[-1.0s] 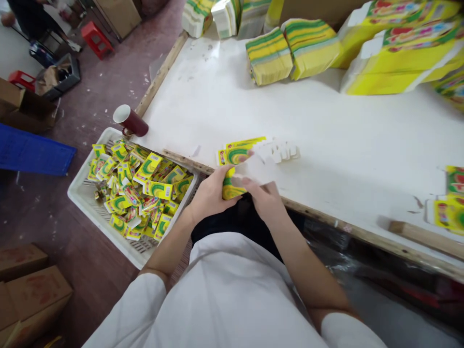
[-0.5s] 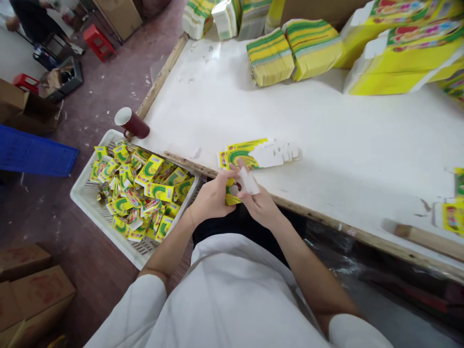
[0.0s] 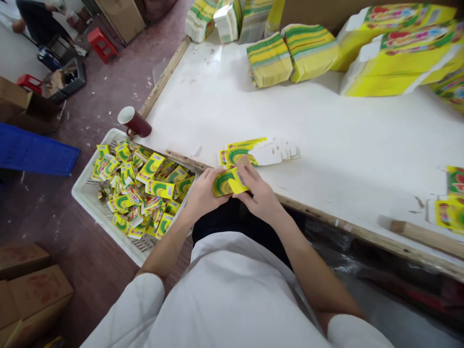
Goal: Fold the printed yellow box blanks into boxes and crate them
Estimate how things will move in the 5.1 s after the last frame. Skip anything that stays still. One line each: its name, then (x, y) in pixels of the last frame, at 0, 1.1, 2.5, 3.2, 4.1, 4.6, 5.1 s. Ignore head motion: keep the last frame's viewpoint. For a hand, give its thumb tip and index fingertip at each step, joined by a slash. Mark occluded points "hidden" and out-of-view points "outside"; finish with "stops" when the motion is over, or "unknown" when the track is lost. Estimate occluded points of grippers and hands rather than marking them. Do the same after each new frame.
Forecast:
yellow printed box blank: (228, 183) (135, 160) hidden hidden hidden hidden hidden
yellow printed box blank: (246, 155) (244, 157) (231, 173) (240, 179) (228, 178) (225, 166) (223, 174)
left hand: (229, 193)/(226, 172) (157, 171)/(127, 159) (218, 166)/(219, 160) (242, 188)/(241, 162) (227, 192)/(226, 170) (226, 173)/(208, 153) (216, 170)/(203, 156)
right hand: (234, 189)/(234, 160) (250, 165)/(248, 155) (239, 171)/(240, 172) (238, 168)/(229, 155) (236, 187)/(226, 180) (238, 173)/(234, 163) (233, 183)/(230, 178)

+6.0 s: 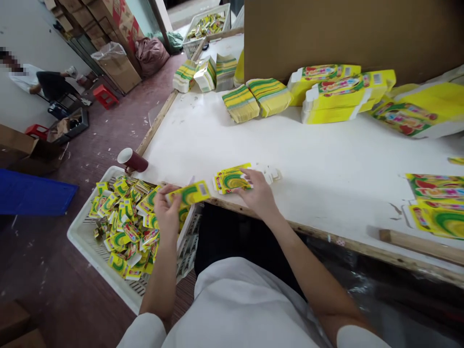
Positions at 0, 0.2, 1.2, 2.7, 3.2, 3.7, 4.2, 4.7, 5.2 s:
yellow printed box blank: (188, 195) (119, 202) hidden hidden hidden hidden hidden hidden hidden
yellow printed box blank: (235, 180) (233, 181) (227, 187) (231, 202) (231, 214) (223, 206) (225, 203) (197, 204) hidden
yellow printed box blank: hidden hidden hidden hidden hidden (242, 181) (242, 181) (242, 181) (231, 187)
left hand: (179, 194)/(169, 187) (131, 199)/(109, 197) (218, 192)/(207, 181) (240, 220)/(223, 191) (239, 230)/(230, 200) (224, 216)/(219, 198) (226, 212)/(218, 194) (200, 209)/(189, 195) (214, 219)/(196, 192)
right hand: (233, 189)/(237, 171) (241, 189)/(237, 179) (241, 194)/(238, 187) (243, 195)/(234, 178) (232, 207)/(223, 189) (229, 216)/(220, 203) (227, 210)/(228, 194) (219, 206)/(220, 177) (232, 200)/(240, 181)

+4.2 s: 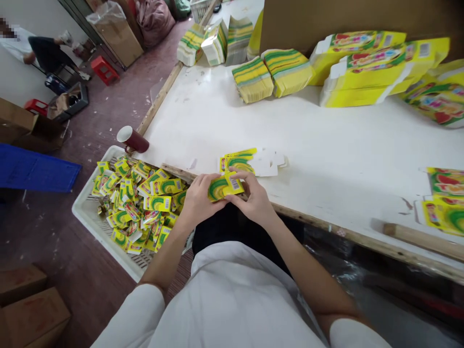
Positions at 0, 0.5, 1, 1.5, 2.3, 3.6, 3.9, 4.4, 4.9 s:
yellow printed box blank: (225, 187) (196, 186) hidden hidden hidden hidden hidden hidden hidden
yellow printed box blank: (246, 163) (246, 163) (233, 171) (204, 191) (225, 193) (221, 196) (223, 198) (220, 191) (125, 178)
left hand: (225, 197)/(219, 178) (199, 192)/(188, 178) (213, 202)/(196, 175) (200, 190)/(210, 178) (236, 208)/(226, 180) (223, 207)/(221, 187) (224, 208)/(222, 188) (222, 202)/(216, 182) (151, 184)/(117, 173)
right hand: (227, 194)/(230, 178) (218, 191)/(222, 160) (233, 185)/(243, 166) (217, 206)/(218, 186) (234, 193)/(242, 163) (232, 204)/(223, 196) (232, 206)/(225, 200) (225, 197)/(220, 185) (252, 174)/(251, 161)

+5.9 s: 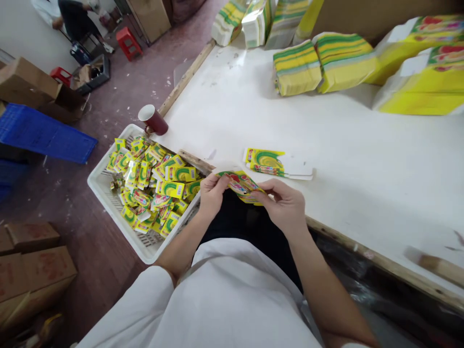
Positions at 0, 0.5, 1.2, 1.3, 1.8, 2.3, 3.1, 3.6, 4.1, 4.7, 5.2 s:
yellow printed box blank: (240, 184) (248, 187) (249, 187) (247, 189) (246, 189) (154, 151) hidden hidden hidden hidden hidden
yellow printed box blank: (270, 162) (270, 162) (270, 162) (270, 162) (270, 162) (270, 160) (228, 178) (250, 184) (254, 200) (244, 192) (246, 198)
left hand: (227, 174)/(231, 174) (249, 204)/(244, 172) (245, 202)/(244, 177) (245, 202)/(242, 180) (242, 202)/(244, 180) (175, 165)/(147, 145) (209, 167)/(225, 165) (247, 212)/(236, 158) (245, 206)/(253, 188) (238, 204)/(240, 182) (240, 208)/(243, 187)
right hand: (255, 190)/(257, 188) (259, 194)/(279, 161) (255, 194)/(243, 181) (252, 197)/(244, 181) (252, 200)/(246, 188) (271, 170)/(279, 152) (228, 201)/(236, 182) (262, 190)/(250, 193) (256, 192)/(248, 169) (251, 203)/(240, 192) (249, 207)/(239, 200)

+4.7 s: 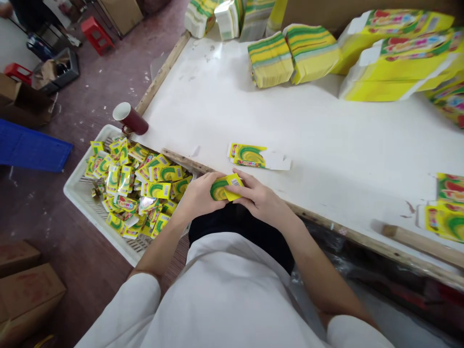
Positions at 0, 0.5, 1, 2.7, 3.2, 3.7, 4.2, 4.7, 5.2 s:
yellow printed box blank: (252, 157) (252, 157) (252, 157) (208, 176) (226, 181) (233, 181) (228, 187) (229, 187) (224, 184)
left hand: (224, 199)/(224, 178) (226, 203)/(228, 182) (228, 196)/(226, 174) (203, 176)/(216, 161) (216, 175)/(214, 172) (236, 199)/(229, 168) (233, 199)/(231, 170) (227, 197)/(229, 178) (221, 193)/(220, 172)
right hand: (236, 197)/(225, 188) (235, 201)/(225, 195) (233, 192)/(227, 187) (217, 199)/(227, 180) (237, 182)/(237, 181) (239, 186)/(261, 150) (232, 196)/(222, 178) (234, 197)/(225, 191) (227, 192)/(229, 168)

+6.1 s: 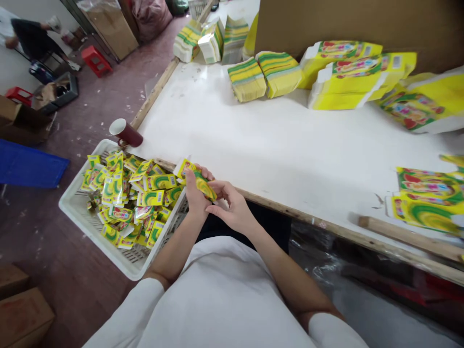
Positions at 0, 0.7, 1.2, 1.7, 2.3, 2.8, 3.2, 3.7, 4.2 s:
yellow printed box blank: (197, 180) (215, 190) (223, 202) (218, 194) (215, 194) (169, 197) hidden hidden hidden
heap of folded yellow boxes: (129, 198) (129, 198) (129, 198) (129, 198) (129, 198) (129, 198) (123, 207) (131, 208) (133, 214)
left hand: (187, 168)/(200, 171) (227, 201)/(219, 177) (226, 207)/(228, 184) (221, 205)/(216, 176) (217, 204)/(215, 179) (180, 187)/(165, 164) (148, 195)/(135, 188) (129, 213)/(121, 211) (114, 228)/(110, 225)
right hand: (206, 207)/(209, 186) (225, 193)/(232, 168) (227, 186)/(217, 174) (223, 203)/(215, 199) (217, 204)/(216, 189) (187, 193)/(188, 165) (162, 202)/(147, 179) (151, 209)/(140, 197) (172, 210)/(159, 198)

